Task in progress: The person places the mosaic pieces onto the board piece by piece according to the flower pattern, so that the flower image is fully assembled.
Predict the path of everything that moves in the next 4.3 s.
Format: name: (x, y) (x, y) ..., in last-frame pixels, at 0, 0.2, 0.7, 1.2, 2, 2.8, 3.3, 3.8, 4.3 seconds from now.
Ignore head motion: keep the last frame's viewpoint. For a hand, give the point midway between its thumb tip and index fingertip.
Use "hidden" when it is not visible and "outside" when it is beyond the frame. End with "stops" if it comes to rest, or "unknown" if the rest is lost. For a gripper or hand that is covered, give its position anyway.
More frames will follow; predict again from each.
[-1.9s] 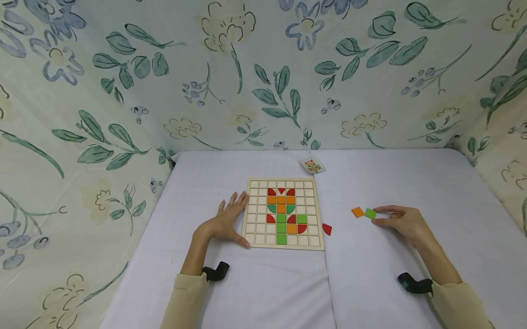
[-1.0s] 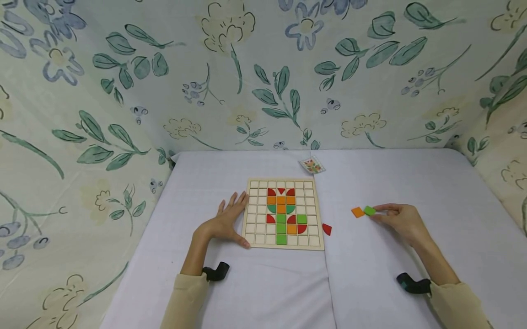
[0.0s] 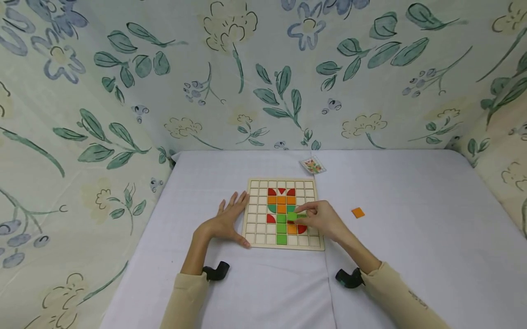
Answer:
green square mosaic tile: (292, 217) (279, 219) (265, 218) stops
right hand: (299, 218) (285, 221) (270, 219) (268, 219) (267, 219) (344, 210) (370, 213) (368, 214) (365, 213)

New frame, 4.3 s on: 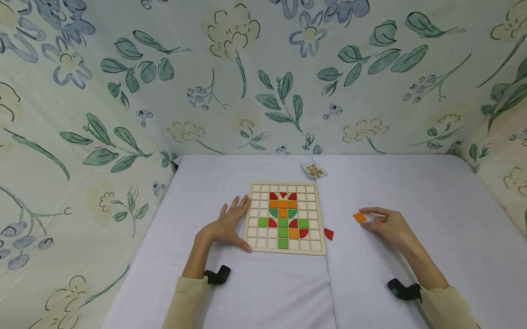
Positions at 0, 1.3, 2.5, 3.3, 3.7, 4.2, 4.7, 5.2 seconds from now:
orange square mosaic tile: (360, 218) (355, 218) (276, 231) stops
right hand: (367, 218) (363, 220) (282, 235) (279, 235) (278, 235) (283, 233) (329, 230) (340, 238)

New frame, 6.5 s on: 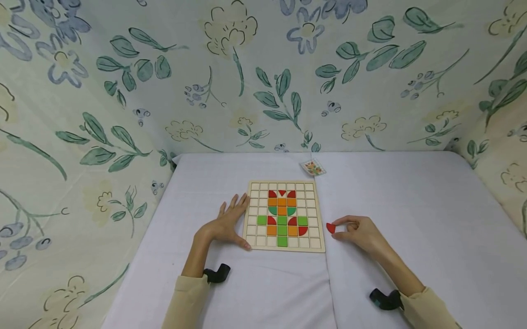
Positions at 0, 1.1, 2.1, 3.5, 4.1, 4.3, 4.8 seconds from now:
red quarter-circle mosaic tile: (331, 228) (275, 229) (264, 230) stops
right hand: (338, 231) (280, 232) (268, 233) (268, 231) (279, 225) (290, 221) unknown

